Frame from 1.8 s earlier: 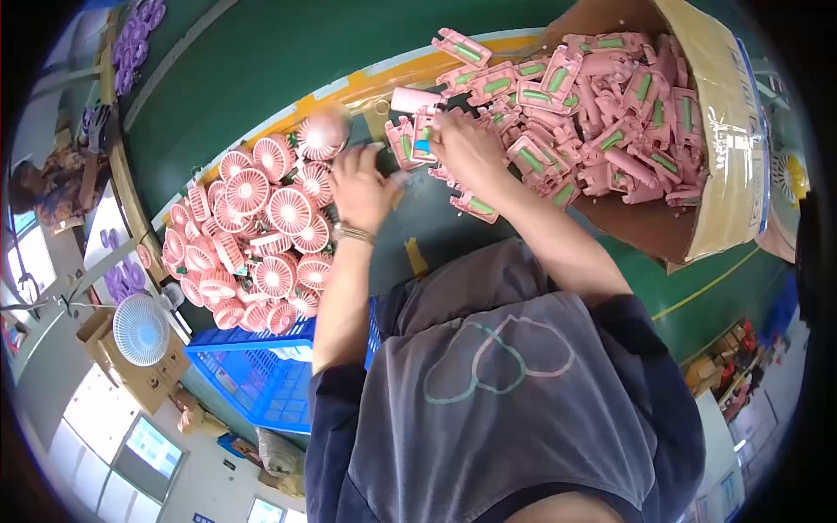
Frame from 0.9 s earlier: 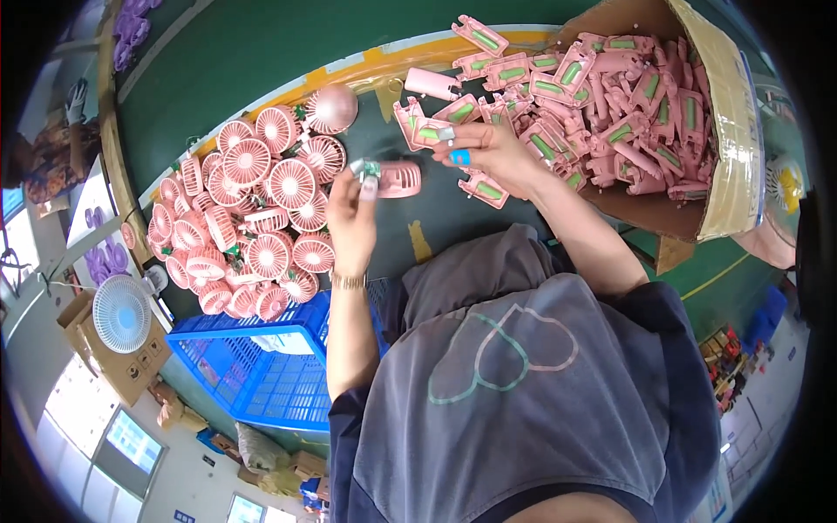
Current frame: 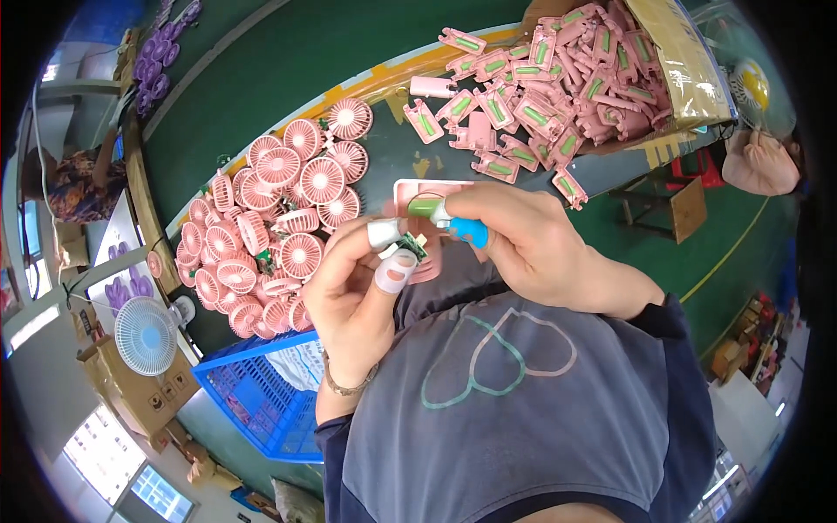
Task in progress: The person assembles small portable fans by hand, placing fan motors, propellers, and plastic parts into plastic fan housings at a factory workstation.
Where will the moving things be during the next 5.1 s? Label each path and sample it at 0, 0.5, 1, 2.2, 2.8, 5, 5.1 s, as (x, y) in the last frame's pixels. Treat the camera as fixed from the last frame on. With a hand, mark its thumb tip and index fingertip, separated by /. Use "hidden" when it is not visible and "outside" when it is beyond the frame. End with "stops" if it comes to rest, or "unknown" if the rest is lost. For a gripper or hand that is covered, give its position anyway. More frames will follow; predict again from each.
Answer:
pink fan head: (421, 259) (339, 287) (370, 276) (354, 73) hidden hidden hidden
pink handle shell with battery: (429, 200) (365, 286) (406, 352) (377, 57) hidden hidden hidden
pink fan head: (349, 119) (349, 119) (349, 119) (349, 119) (372, 126) (430, 121) (431, 118)
pink handle shell with battery: (569, 188) (569, 188) (569, 188) (567, 185) (509, 187) (493, 160) (494, 160)
left hand: (404, 261)/(391, 227) (351, 335)/(351, 303) (357, 326)/(368, 292) (360, 51)/(356, 45) (366, 146)/(366, 117) (446, 185)/(423, 156) (449, 192)/(425, 160)
right hand: (478, 230)/(452, 212) (391, 329)/(391, 331) (391, 318)/(394, 334) (567, 210)/(580, 186) (513, 220)/(506, 199) (474, 170)/(470, 177) (473, 172)/(470, 179)

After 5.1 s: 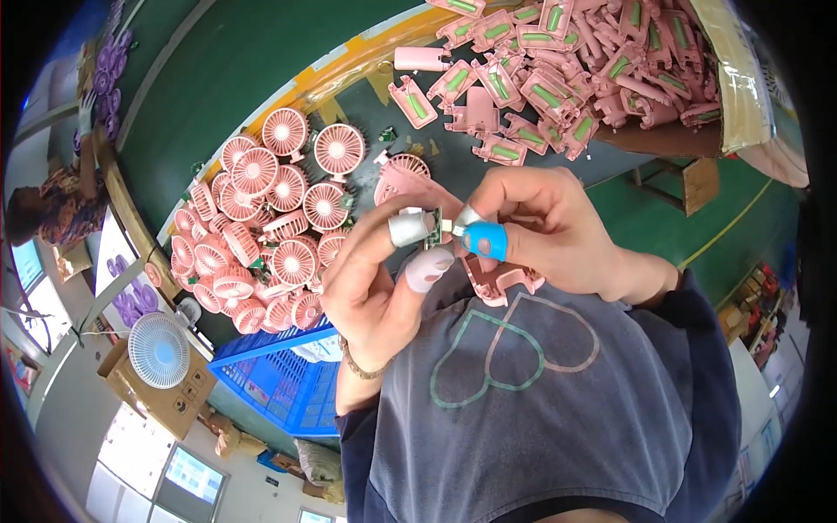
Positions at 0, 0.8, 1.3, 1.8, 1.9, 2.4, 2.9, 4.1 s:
pink fan head: (416, 194) (386, 264) (384, 169) outside outside outside outside hidden
pink handle shell with battery: (500, 277) (479, 192) (380, 101) outside outside outside outside hidden
pink fan head: (408, 169) (408, 169) (408, 169) (408, 169) (408, 169) (410, 158) (444, 258) (417, 246)
pink handle shell with battery: (413, 101) (413, 101) (411, 105) (410, 108) (410, 109) (441, 123) (497, 294) (512, 176)
left hand: (444, 256)/(413, 217) (424, 309)/(390, 272) (348, 137)/(340, 126) (356, 101)/(351, 86) (374, 135)/(369, 119) (399, 161)/(387, 150) (435, 255)/(411, 236) (441, 275)/(416, 261)
right hand: (474, 238)/(470, 239) (452, 282)/(459, 261) (440, 118)/(426, 88) (411, 87)/(426, 86) (415, 87)/(417, 82) (450, 108)/(440, 107) (482, 259)/(468, 241) (474, 240)/(465, 243)

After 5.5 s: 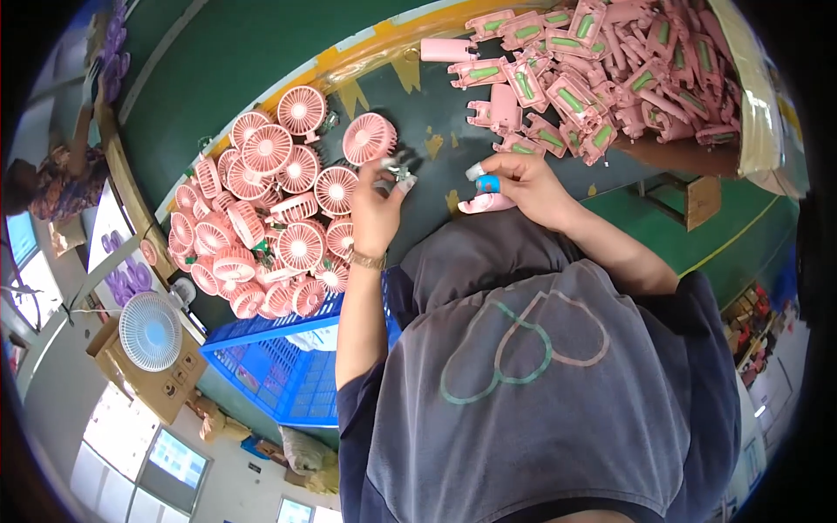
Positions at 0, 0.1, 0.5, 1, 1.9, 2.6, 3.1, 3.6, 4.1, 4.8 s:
pink fan head: (369, 139) (396, 157) (439, 237) (519, 276) (497, 244) outside outside outside hidden hidden
pink handle shell with battery: (487, 203) (486, 201) (502, 292) (521, 315) (545, 185) hidden hidden hidden hidden hidden
pink fan head: (301, 110) (301, 110) (301, 110) (301, 110) (301, 110) (301, 110) (382, 100) (372, 100) (392, 172) (424, 187)
pink handle shell with battery: (447, 50) (447, 50) (447, 50) (447, 50) (447, 50) (431, 48) (447, 133) (451, 132) (450, 140) (455, 185)
left hand: (406, 184)/(393, 165) (409, 184)/(387, 166) (456, 292)/(442, 239) (462, 299)/(462, 256) (450, 269)/(445, 243) (320, 81)/(312, 47) (395, 133)/(387, 85) (411, 134)/(412, 122) (369, 169)/(356, 155) (396, 215)/(379, 188)
right hand: (489, 180)/(473, 173) (492, 181)/(471, 171) (516, 256)/(505, 254) (538, 285)/(536, 278) (501, 278)/(511, 261) (444, 55)/(437, 30) (464, 140)/(462, 116) (456, 162)/(442, 152) (464, 166)/(449, 159) (470, 173)/(450, 165)

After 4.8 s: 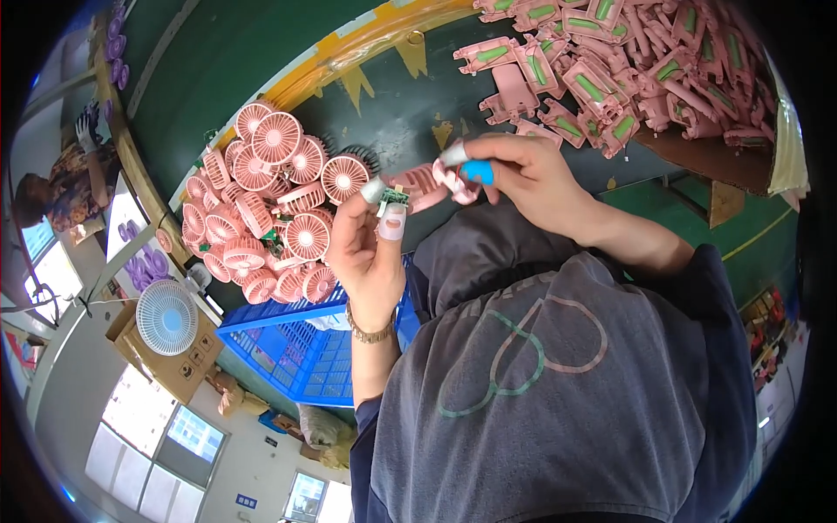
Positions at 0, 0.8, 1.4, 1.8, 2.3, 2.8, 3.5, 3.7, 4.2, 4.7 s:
pink fan head: (420, 187) (447, 215) (432, 211) (438, 182) (443, 133) (432, 114) hidden hidden hidden hidden
pink handle shell with battery: (458, 180) (494, 304) (491, 312) (482, 293) (481, 200) (450, 152) hidden hidden hidden hidden
pink fan head: (344, 179) (344, 179) (344, 179) (344, 179) (344, 179) (348, 177) (353, 174) (391, 170) (420, 181) (424, 177)
pink handle shell with battery: (487, 55) (487, 55) (487, 55) (487, 55) (487, 55) (487, 55) (471, 51) (469, 80) (526, 186) (517, 211)
pink fan head: hidden hidden hidden hidden hidden hidden hidden (316, 201) (342, 181) (350, 162)
left hand: (394, 214)/(376, 186) (454, 278)/(441, 242) (446, 283)/(434, 243) (436, 257)/(432, 224) (430, 227)/(427, 194) (391, 134)/(387, 120) (370, 187)/(348, 154) (409, 194)/(414, 167) (398, 160)/(383, 150) (413, 147)/(402, 141)
right hand: (473, 169)/(452, 160) (490, 240)/(472, 227) (478, 255)/(470, 253) (473, 256)/(471, 255) (467, 213)/(474, 215) (471, 127)/(467, 114) (487, 56)/(479, 47) (493, 68)/(480, 64) (525, 164)/(515, 170) (513, 200)/(505, 206)

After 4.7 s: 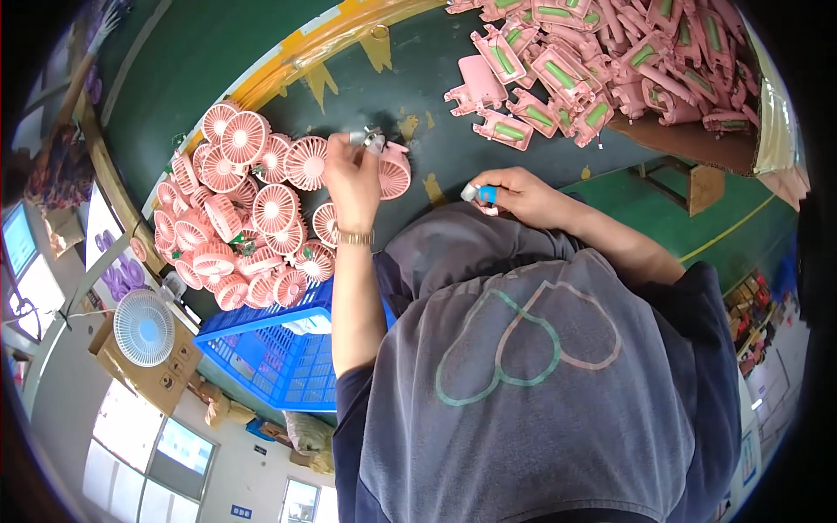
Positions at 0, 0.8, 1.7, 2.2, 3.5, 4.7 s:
pink fan head: (390, 173) (442, 166) (409, 170) hidden hidden hidden
pink handle shell with battery: (487, 204) (538, 282) (461, 160) hidden hidden hidden
pink fan head: (309, 162) (309, 162) (309, 162) (309, 162) (414, 127) (473, 161)
pink handle shell with battery: (501, 56) (501, 56) (501, 56) (487, 54) (492, 146) (509, 147)
left hand: (378, 143)/(366, 137) (468, 257)/(440, 214) (393, 149)/(390, 126) (327, 65)/(316, 45) (391, 138)/(366, 121) (482, 254)/(452, 217)
right hand: (482, 192)/(474, 199) (516, 232)/(499, 239) (463, 115)/(446, 106) (494, 39)/(500, 43) (496, 139)/(478, 124) (504, 203)/(534, 202)

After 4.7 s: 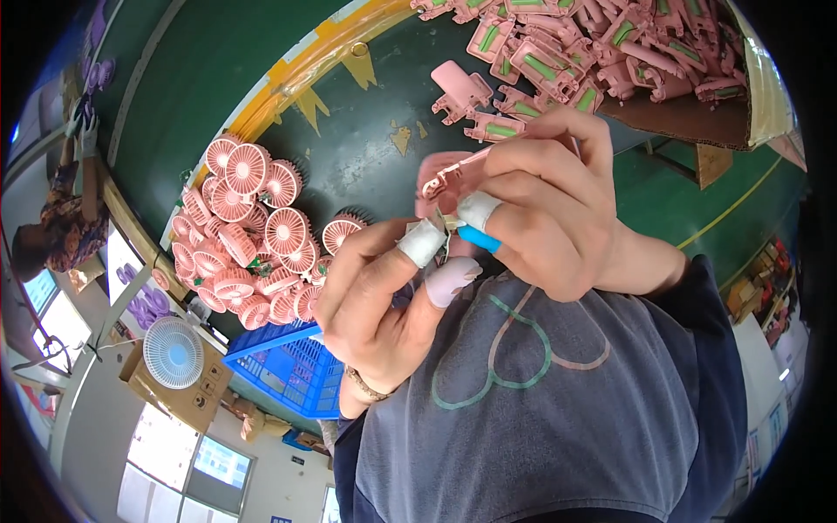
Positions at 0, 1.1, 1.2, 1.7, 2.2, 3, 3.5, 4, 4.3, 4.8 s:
pink fan head: (442, 180) hidden hidden (267, 17) (267, 17) hidden hidden hidden hidden hidden
pink handle shell with battery: (460, 170) (284, 4) (284, 4) hidden hidden hidden hidden hidden hidden hidden
pink fan head: (247, 169) (247, 169) (253, 168) (403, 156) (408, 152) (439, 179) (433, 203) (431, 209) (376, 135) (276, 19)
pink handle shell with battery: hidden outside (425, 12) (512, 137) (492, 180) (490, 268) (516, 292) (511, 288) (405, 150) hidden
left hand: (464, 265)/(429, 236) (300, 125)/(256, 114) (289, 153)/(247, 145) (423, 176)/(414, 150) (364, 135)/(362, 146) (423, 256)/(398, 201) (435, 293)/(418, 240) (438, 288)/(430, 256) (351, 150)/(346, 121) (295, 131)/(271, 118)
right hand: (478, 216)/(503, 214) (451, 12)/(437, 2) (450, 13)/(434, 3) (502, 125)/(489, 117) (468, 164)/(466, 162) (461, 216)/(448, 223) (469, 258)/(465, 266) (455, 276)/(467, 281) (475, 121)/(467, 102) (479, 90)/(455, 77)

